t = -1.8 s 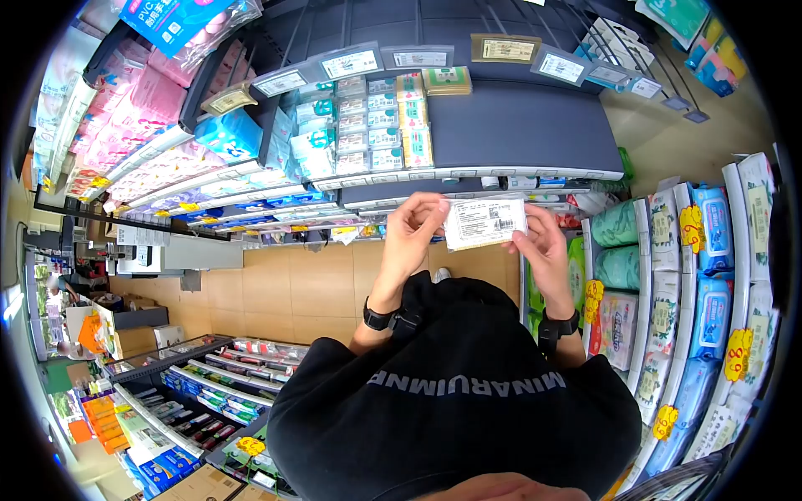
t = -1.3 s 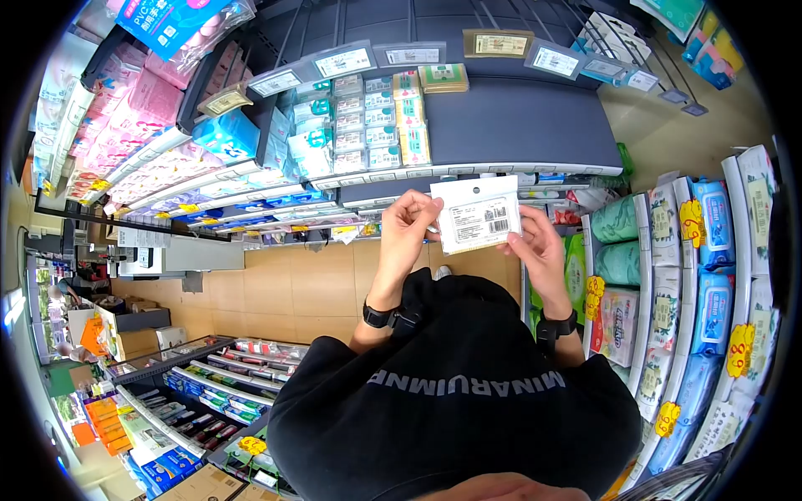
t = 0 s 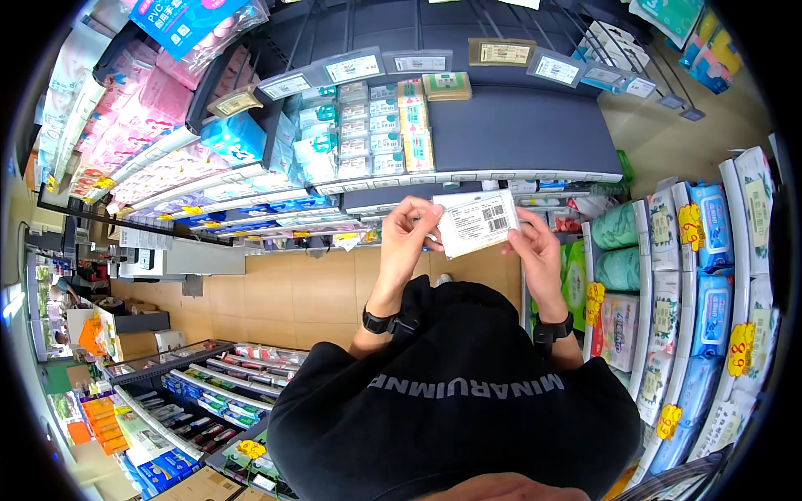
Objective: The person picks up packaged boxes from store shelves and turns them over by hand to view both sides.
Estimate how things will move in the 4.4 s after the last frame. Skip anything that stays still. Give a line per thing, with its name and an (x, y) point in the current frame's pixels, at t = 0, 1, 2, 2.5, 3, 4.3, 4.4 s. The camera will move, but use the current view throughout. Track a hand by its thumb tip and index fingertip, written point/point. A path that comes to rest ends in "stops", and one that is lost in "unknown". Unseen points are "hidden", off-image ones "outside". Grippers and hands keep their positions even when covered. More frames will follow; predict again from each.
green and white toothpick pack: (477, 222) (483, 233) (492, 215) (498, 221) (517, 249) (551, 387) (552, 393)
left hand: (436, 209)/(437, 214) (456, 219)/(457, 210) (458, 218)/(454, 209) (461, 225)/(457, 216) (478, 254)/(476, 249) (522, 396)/(522, 383) (524, 400)/(524, 389)
right hand: (510, 236)/(509, 211) (517, 222)/(500, 217) (529, 225)/(521, 215) (536, 230)/(530, 218) (553, 253)/(546, 244) (580, 383)/(590, 362) (580, 388)/(589, 370)

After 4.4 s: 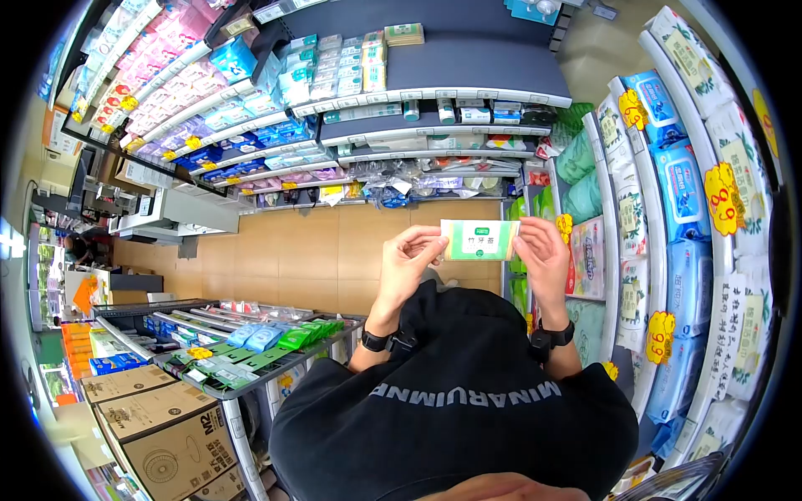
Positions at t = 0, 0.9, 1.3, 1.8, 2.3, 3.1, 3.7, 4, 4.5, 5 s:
green and white toothpick pack: (479, 239) (446, 333) (444, 404) (471, 454) (524, 485) (609, 446) (622, 426) stops
left hand: (443, 240)/(444, 231) (402, 336)/(404, 326) (405, 404)/(409, 395) (446, 452)/(453, 445) (519, 488)/(529, 479) (613, 449)/(613, 446) (624, 432)/(629, 416) (614, 437)/(630, 415) (614, 438)/(630, 415) (584, 493)/(603, 471)
right hand: (515, 240)/(522, 218) (479, 356)/(493, 344) (468, 430)/(479, 430) (484, 482)/(495, 482) outside outside outside outside outside outside

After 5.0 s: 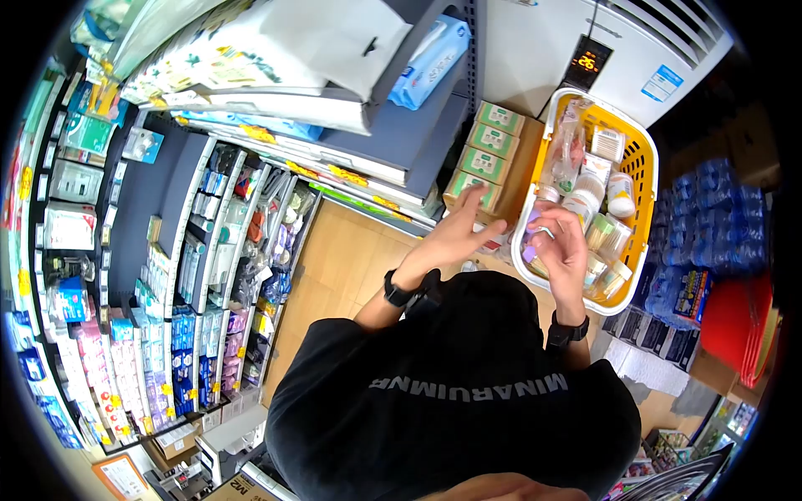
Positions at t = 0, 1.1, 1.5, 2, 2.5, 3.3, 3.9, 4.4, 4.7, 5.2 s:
left hand: (500, 226)/(483, 186) (241, 361)/(235, 350) (230, 379)/(227, 370) (211, 352)/(209, 344) (178, 299)/(178, 293) (165, 285)/(166, 282) (135, 280)/(136, 277) (133, 288)/(134, 285) stops
right hand: (533, 241)/(543, 214) (265, 346)/(251, 332) (237, 367)/(226, 359) (214, 332)/(208, 324) (182, 270)/(178, 265) (161, 248)/(159, 246) (149, 246)/(146, 240) (158, 237)/(152, 231) (161, 235)/(155, 230) (164, 234)/(154, 231)

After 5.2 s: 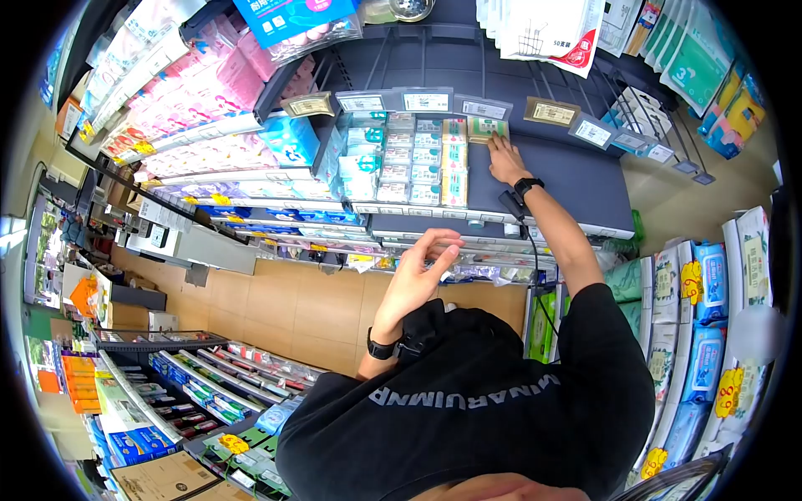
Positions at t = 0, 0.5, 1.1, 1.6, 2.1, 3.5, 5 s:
green and white toothpick pack: (487, 127) (489, 130) (486, 131) (490, 137) (499, 191) (545, 362) (544, 424)
left hand: (457, 249)/(457, 237) (463, 246)/(466, 235) (452, 247)/(455, 237) (454, 247)/(457, 238) (479, 243)/(459, 202) (519, 378)/(528, 346) (521, 438)/(533, 413)
right hand: (494, 166)/(491, 139) (496, 170)/(492, 146) (495, 149)/(494, 124) (499, 152)/(499, 126) (509, 211)/(513, 176) (553, 375)/(576, 342) (548, 432)/(570, 413)

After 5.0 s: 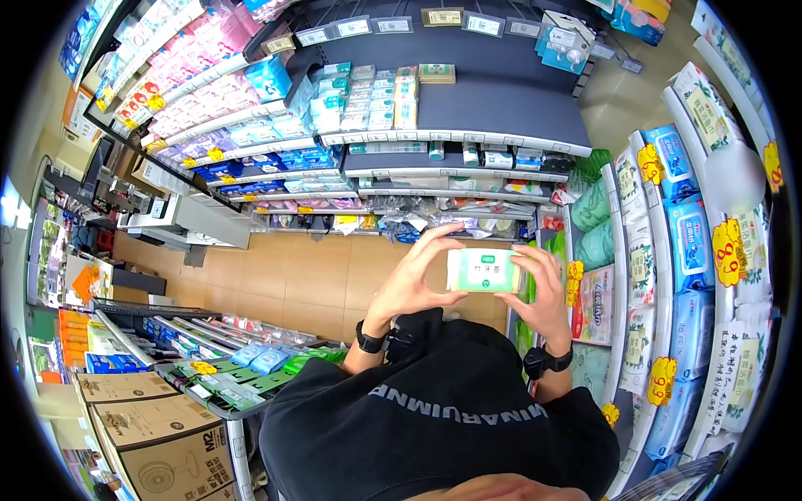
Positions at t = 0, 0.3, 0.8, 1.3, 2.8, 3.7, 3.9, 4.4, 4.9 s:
left hand: (463, 293)/(465, 249) (465, 302)/(468, 251) (483, 309)/(494, 259) (492, 300)/(493, 244) (461, 247)/(457, 250) (456, 242)/(449, 249) (453, 241)/(446, 250) (453, 241)/(446, 249) (460, 243)/(453, 247)
right hand: (500, 296)/(515, 258) (496, 299)/(509, 265) (493, 317)/(503, 276) (513, 299)/(514, 279) (526, 287)/(522, 274) (518, 288)/(517, 273) (517, 288)/(515, 273) (517, 288)/(514, 273) (523, 284)/(521, 267)

